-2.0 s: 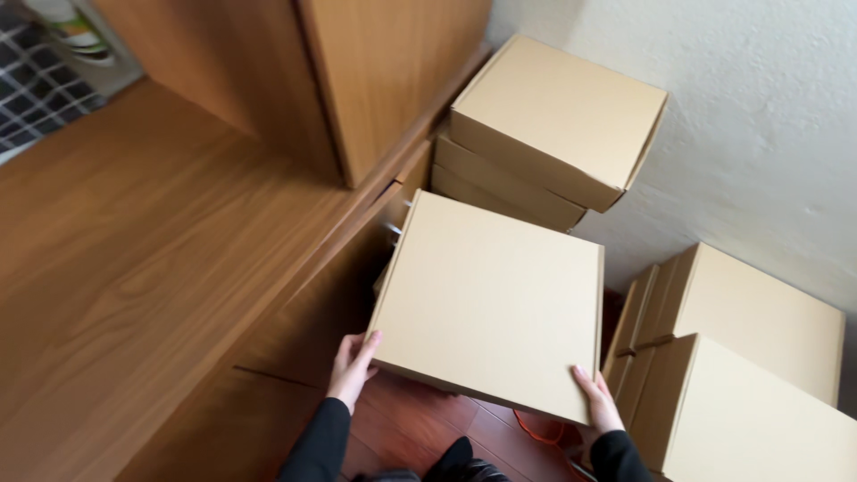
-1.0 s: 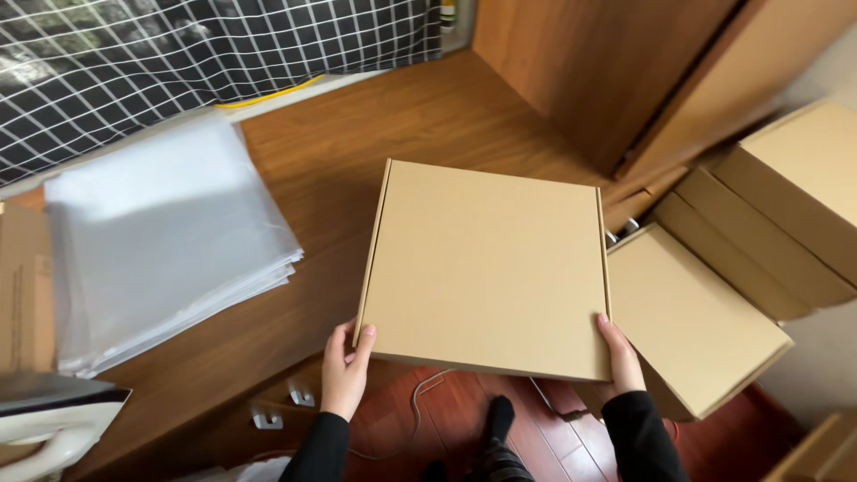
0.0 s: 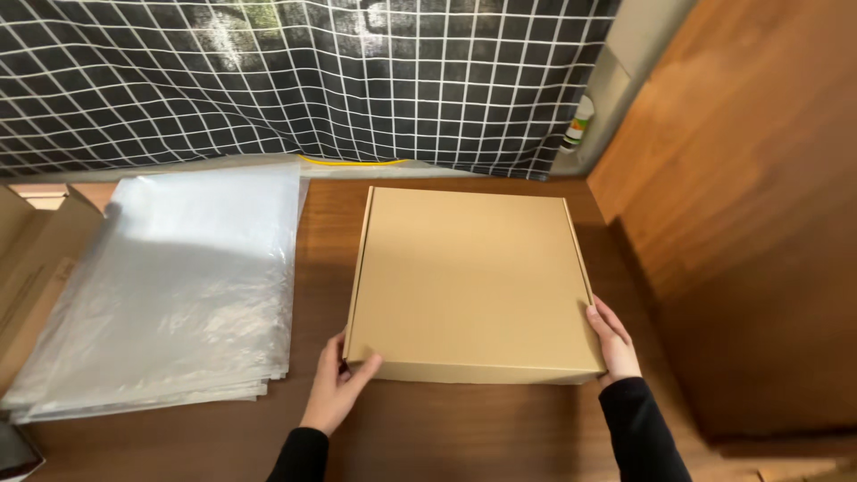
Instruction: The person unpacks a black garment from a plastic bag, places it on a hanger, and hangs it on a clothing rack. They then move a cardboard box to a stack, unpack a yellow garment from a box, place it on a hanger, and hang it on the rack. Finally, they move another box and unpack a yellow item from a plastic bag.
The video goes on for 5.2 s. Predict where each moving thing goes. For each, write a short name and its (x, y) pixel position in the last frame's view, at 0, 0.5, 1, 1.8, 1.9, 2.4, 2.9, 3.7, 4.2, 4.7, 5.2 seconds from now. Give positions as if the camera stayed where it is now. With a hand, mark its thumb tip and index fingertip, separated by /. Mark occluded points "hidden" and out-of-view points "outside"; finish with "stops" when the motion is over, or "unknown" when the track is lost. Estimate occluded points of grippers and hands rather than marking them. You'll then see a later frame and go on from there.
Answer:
cardboard mailer box: (471, 284) (482, 267) (489, 273) (503, 226) (502, 233) (501, 218) (500, 220) (552, 144) (361, 250) stops
clear plastic zip bag: hidden hidden hidden (506, 312) (506, 312) (506, 312) (497, 307) (581, 270) (422, 248) (243, 276) (214, 232)
yellow collared shirt: hidden hidden hidden (510, 304) (510, 304) (510, 304) (501, 302) (562, 261) (376, 236) (196, 263) (167, 213)
left hand: (371, 361)/(349, 333) (385, 335)/(367, 321) (385, 332)/(366, 383) (373, 83)/(381, 51) (384, 119)/(380, 94) (403, 327)/(380, 301) (398, 330)/(382, 306) (449, 297)/(439, 280) (274, 266)/(322, 268) (128, 301)/(134, 281) (121, 262)/(112, 257)
right hand: (585, 312)/(586, 299) (591, 281)/(587, 276) (604, 279)/(577, 286) (633, 328)/(624, 314) (633, 330)/(623, 315) (640, 302)/(633, 291) (550, 293)/(555, 291) (621, 275)/(631, 248) (460, 257)/(460, 240) (247, 269)/(259, 252) (249, 252)/(293, 217)

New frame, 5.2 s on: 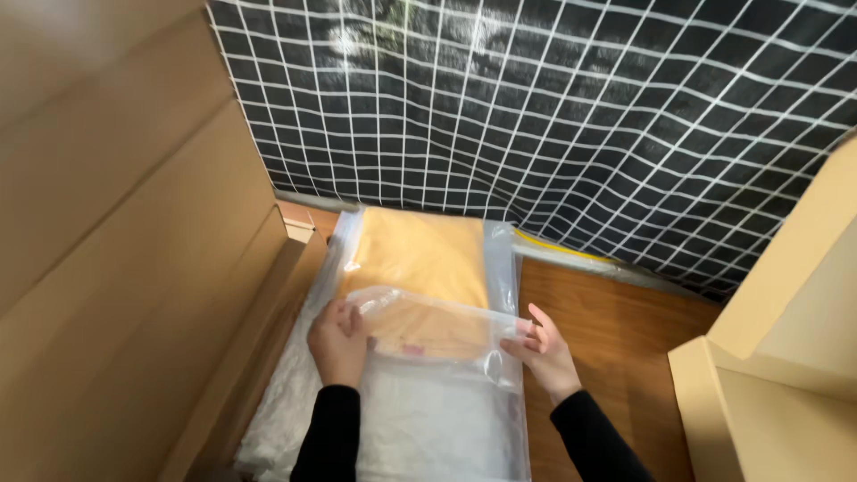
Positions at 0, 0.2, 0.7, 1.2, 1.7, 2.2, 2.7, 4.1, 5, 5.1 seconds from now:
clear plastic zip bag: (426, 295) (422, 307) (413, 342) (414, 354) (419, 354) (408, 355) (412, 352) (407, 347) stops
left hand: (353, 315)/(346, 308) (329, 344)/(327, 344) (283, 433)/(275, 405) (283, 418)/(303, 401) (283, 410)/(298, 401) (260, 422)/(293, 401) (262, 426)/(294, 405) (365, 445)/(356, 446) (417, 306)/(422, 307) (413, 312)/(418, 312)
right hand: (494, 347)/(527, 310) (517, 375)/(528, 341) (553, 455)/(543, 424) (309, 454)/(302, 442) (290, 440)/(302, 432) (449, 479)/(464, 479) outside (413, 438)/(415, 433) (467, 339)/(462, 330) (477, 281)/(482, 270)

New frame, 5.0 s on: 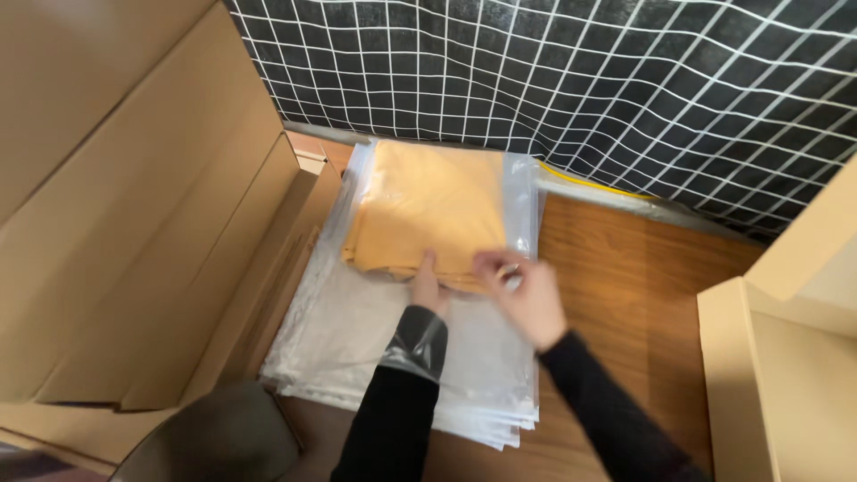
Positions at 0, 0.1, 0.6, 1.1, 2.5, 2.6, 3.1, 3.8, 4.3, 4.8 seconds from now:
clear plastic zip bag: (422, 274) (420, 275) (437, 273) (446, 260) (470, 207) (470, 207) (458, 200) (448, 206) (444, 273) (427, 284)
yellow collared shirt: (428, 214) (427, 219) (437, 248) (440, 357) (465, 320) (458, 303) (427, 291) stops
left hand: (430, 238)/(436, 241) (427, 244)/(432, 246) (444, 295)/(443, 288) (439, 413)/(418, 390) (406, 312)/(401, 282) (378, 294)/(377, 280) (444, 185)/(428, 157) (389, 176)/(373, 153) (346, 224)/(346, 216) (519, 442)/(520, 456)
right hand: (476, 267)/(472, 259) (490, 210)/(496, 199) (463, 168)/(468, 175) (465, 207)/(482, 171) (540, 314)/(515, 303) (520, 309)/(505, 291) (502, 213)/(511, 190) (523, 205)/(535, 189) (520, 353)/(557, 309) (534, 419)/(539, 434)

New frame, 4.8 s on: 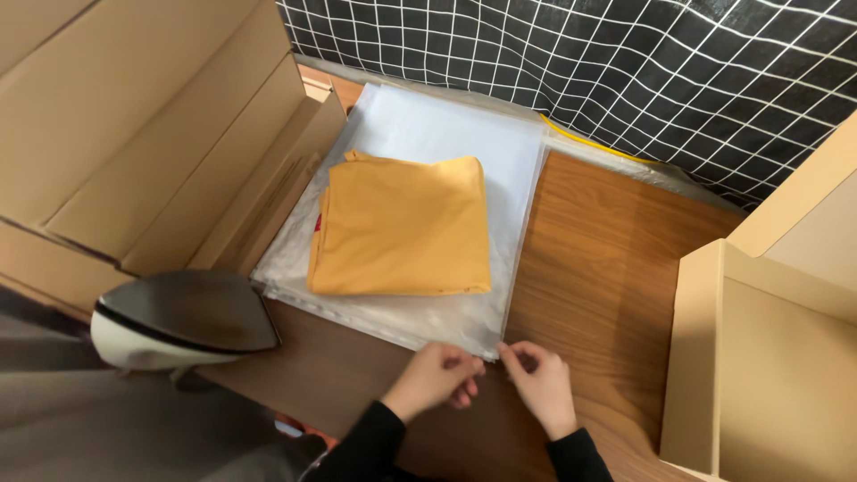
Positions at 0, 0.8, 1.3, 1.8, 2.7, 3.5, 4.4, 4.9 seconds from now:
clear plastic zip bag: (415, 221) (419, 226) (430, 219) (426, 223) (423, 161) stops
yellow collared shirt: (404, 226) (404, 226) (404, 226) (404, 226) (418, 263) outside outside outside
left hand: (478, 367)/(478, 380) (410, 317)/(418, 331) (315, 300)/(328, 307) (288, 258)/(274, 258) (359, 293)/(348, 284) outside outside outside
right hand: (497, 352)/(500, 367) (515, 332)/(512, 344) (543, 315)/(540, 327) (490, 338)/(501, 353) (493, 299)/(495, 268) (463, 452)/(427, 456) outside outside

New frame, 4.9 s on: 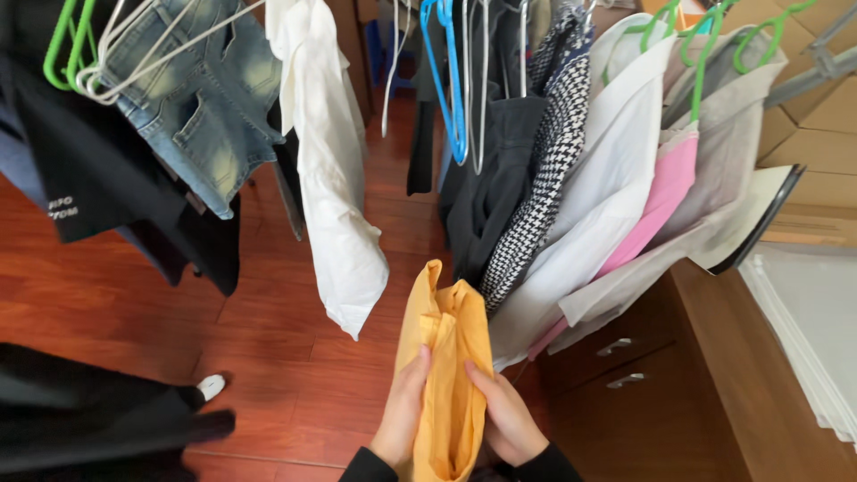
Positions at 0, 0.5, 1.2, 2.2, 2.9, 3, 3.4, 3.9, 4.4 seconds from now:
yellow collared shirt: (445, 375) (435, 355) (354, 410) (422, 309) (400, 355) (366, 381) (302, 377) (383, 374) (419, 387)
left hand: (421, 347)/(457, 344) (341, 348)/(359, 333) (383, 430)/(351, 429) (228, 405)/(260, 369) (355, 348)/(360, 349) (346, 330)/(355, 328) (333, 308)/(347, 315) (347, 328)/(318, 289) (341, 356)/(344, 315)
right hand: (462, 366)/(442, 362) (521, 322)/(505, 324) (410, 344)/(417, 292) (469, 267)/(467, 269) (424, 283)/(424, 270) (400, 328)/(409, 287) (333, 425)/(366, 351) (417, 317)/(421, 319) (439, 347)/(425, 316)

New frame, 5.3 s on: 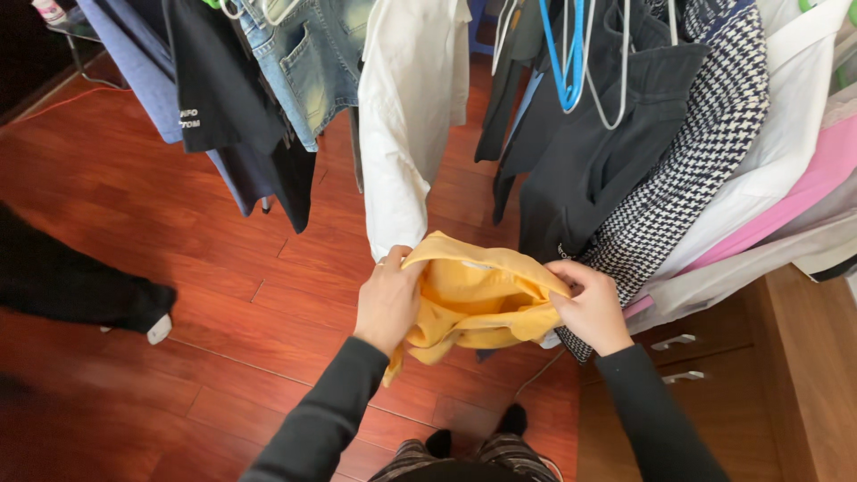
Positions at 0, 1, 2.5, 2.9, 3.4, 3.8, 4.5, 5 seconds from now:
yellow collared shirt: (475, 301) (432, 257) (343, 273) (387, 273) (409, 328) (376, 339) (427, 248) (484, 232)
grey wire hanger: (607, 60) (627, 19) (443, 299) (460, 272) (460, 314) (419, 266) (425, 207) (502, 191)
left hand: (408, 281)/(422, 261) (398, 213)/(409, 189) (398, 279)/(419, 249) (391, 238)/(402, 228) (401, 296)/(389, 307) (358, 274)/(361, 267) (365, 224)/(371, 218) (443, 193)/(439, 198)
right hand: (544, 295)/(535, 271) (633, 58)/(626, 53) (477, 346)/(462, 337) (515, 329)/(514, 335) (536, 346)/(522, 345) (463, 311)/(464, 308) (463, 275)/(456, 266) (556, 219)/(572, 220)

